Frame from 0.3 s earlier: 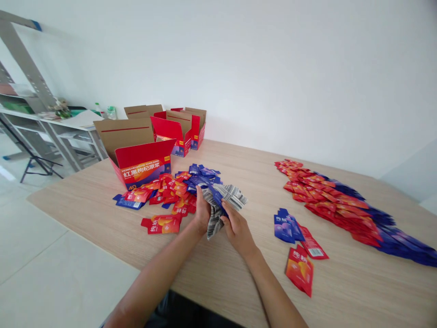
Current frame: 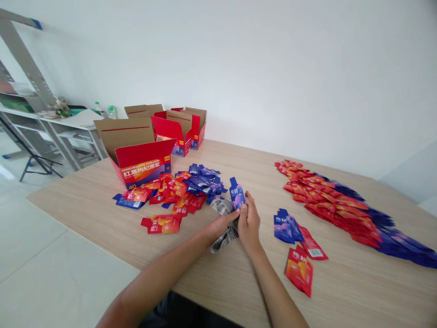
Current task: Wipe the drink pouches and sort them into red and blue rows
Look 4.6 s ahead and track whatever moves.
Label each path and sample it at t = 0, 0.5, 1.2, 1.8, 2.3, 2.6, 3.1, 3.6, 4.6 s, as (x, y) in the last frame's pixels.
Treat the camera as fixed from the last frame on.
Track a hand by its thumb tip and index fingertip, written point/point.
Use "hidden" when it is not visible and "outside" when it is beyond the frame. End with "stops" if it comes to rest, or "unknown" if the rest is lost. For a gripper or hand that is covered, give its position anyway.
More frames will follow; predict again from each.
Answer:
grey striped cloth: (224, 225) (212, 199) (214, 200) (225, 213) (226, 224) (229, 228) (221, 217) (219, 216) (217, 211)
blue drink pouch: (238, 196) (206, 177) hidden hidden hidden hidden hidden hidden hidden
blue drink pouch: (282, 231) (274, 224) (267, 218) (255, 206) (243, 208) (245, 206) (237, 204) (237, 204) (224, 205)
left hand: (239, 208)/(241, 201) (211, 183)/(215, 180) (204, 182)/(213, 181) (223, 195)/(233, 196) (228, 198)/(244, 206) (230, 200)/(248, 209) (211, 187)/(234, 190) (209, 186)/(232, 190) (202, 184)/(226, 186)
right hand: (242, 207)/(240, 196) (263, 210)/(274, 208) (259, 218)/(270, 213) (262, 199)/(260, 197) (241, 203)/(243, 198) (243, 203)/(245, 198) (234, 208)/(235, 199) (235, 209)/(235, 202) (220, 222)/(224, 201)

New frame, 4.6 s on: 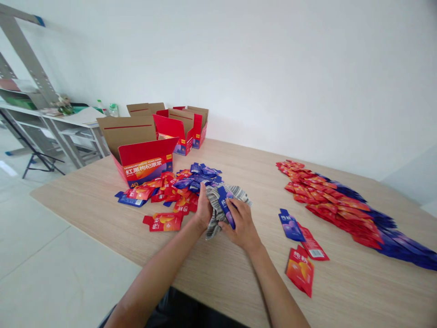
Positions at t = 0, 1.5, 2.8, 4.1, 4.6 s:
grey striped cloth: (218, 210) (221, 205) (215, 207) (220, 208) (226, 220)
left hand: (204, 182)/(228, 185) (207, 183)/(226, 185) (207, 182)/(227, 184) (207, 184)/(229, 186) (211, 189)/(232, 190)
right hand: (222, 221)/(226, 200) (217, 226)/(217, 205) (233, 209)/(230, 198) (223, 217)/(224, 200) (227, 216)/(229, 199)

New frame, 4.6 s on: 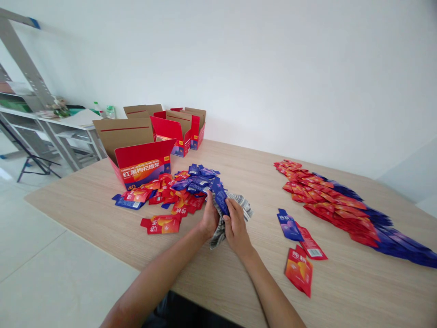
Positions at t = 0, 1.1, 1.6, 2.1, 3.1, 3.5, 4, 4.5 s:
grey striped cloth: (224, 221) (217, 198) (213, 200) (213, 199) (213, 198) (220, 202) (219, 217) (224, 220)
blue drink pouch: (222, 201) (221, 204) (226, 203) (236, 199) hidden hidden hidden hidden
blue drink pouch: (290, 226) (290, 226) (290, 226) (290, 226) (272, 217) (261, 214) (233, 207) (235, 205)
left hand: (209, 190)/(230, 191) (219, 193)/(222, 196) (219, 192)/(225, 193) unknown
right hand: (225, 217)/(227, 200) (220, 216)/(219, 203) (229, 214)/(226, 202) (244, 209)/(237, 198) (268, 219)/(275, 214) (264, 206)/(267, 203) (238, 205)/(237, 196) (238, 207)/(236, 199)

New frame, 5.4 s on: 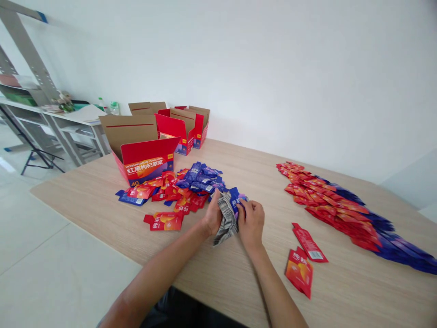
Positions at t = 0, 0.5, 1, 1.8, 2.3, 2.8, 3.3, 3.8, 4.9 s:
grey striped cloth: (226, 220) (220, 210) (225, 218) (217, 206) (236, 217) (229, 204) (227, 223) (228, 223) (222, 214)
blue drink pouch: (237, 201) (229, 198) (236, 201) (227, 201) (228, 207) (221, 205) (237, 205) (243, 205) (238, 204)
left hand: (219, 189)/(241, 194) (207, 183)/(233, 187) (220, 189)/(243, 195) (203, 181)/(227, 183) (220, 192)/(238, 196) (206, 185)/(227, 188) (220, 192)/(242, 198) (221, 192)/(245, 200) (210, 185)/(234, 189)
right hand: (240, 206)/(239, 200) (233, 216)/(222, 202) (236, 212)/(233, 196) (223, 220)/(222, 201) (229, 218)/(230, 198) (222, 220)/(221, 201) (241, 207)/(239, 199) (245, 203)/(246, 198) (236, 209)/(236, 202)

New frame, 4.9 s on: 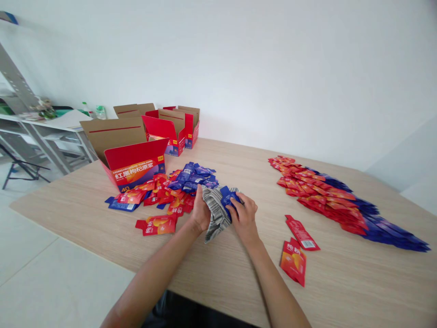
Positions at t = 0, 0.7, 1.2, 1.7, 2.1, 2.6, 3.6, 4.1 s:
grey striped cloth: (216, 213) (222, 228) (215, 205) (230, 210) (220, 199) (213, 193) (223, 218) (210, 198)
blue drink pouch: (229, 201) (228, 199) (215, 199) (216, 198) (212, 199) (214, 201) (230, 194) (199, 178)
left hand: (202, 184)/(225, 187) (215, 193)/(237, 195) (194, 183)/(218, 181) (207, 189)/(226, 191) (207, 186)/(220, 187) (204, 185)/(215, 183) (229, 203)/(225, 195) (201, 183)/(207, 182)
right hand: (229, 206)/(229, 199) (227, 212)/(226, 196) (221, 215)/(216, 201) (218, 216)/(217, 200) (220, 216)/(209, 201) (226, 215)/(212, 207) (248, 196)/(247, 190) (274, 212)/(290, 215)

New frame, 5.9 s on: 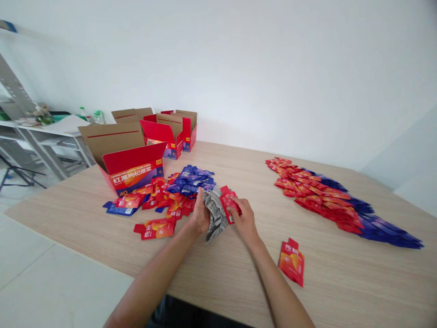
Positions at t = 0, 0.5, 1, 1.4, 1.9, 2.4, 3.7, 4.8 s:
grey striped cloth: (215, 214) (220, 225) (215, 220) (212, 214) (218, 227) (213, 208) (221, 226) (225, 225)
red drink pouch: (230, 203) (232, 201) (227, 203) (226, 201) (225, 203) (210, 204) (231, 201) (241, 201)
left hand: (201, 187)/(225, 192) (213, 193)/(235, 202) (204, 189)/(228, 194) (198, 186)/(224, 188) (210, 194)/(235, 199) (193, 188)/(218, 186) (216, 195)/(236, 198) (238, 224)/(242, 207)
right hand: (229, 207)/(228, 198) (233, 207)/(231, 198) (230, 208)/(227, 201) (230, 210)/(226, 201) (224, 214)/(226, 200) (219, 218)/(215, 205) (235, 208)/(233, 196) (241, 205)/(247, 195)

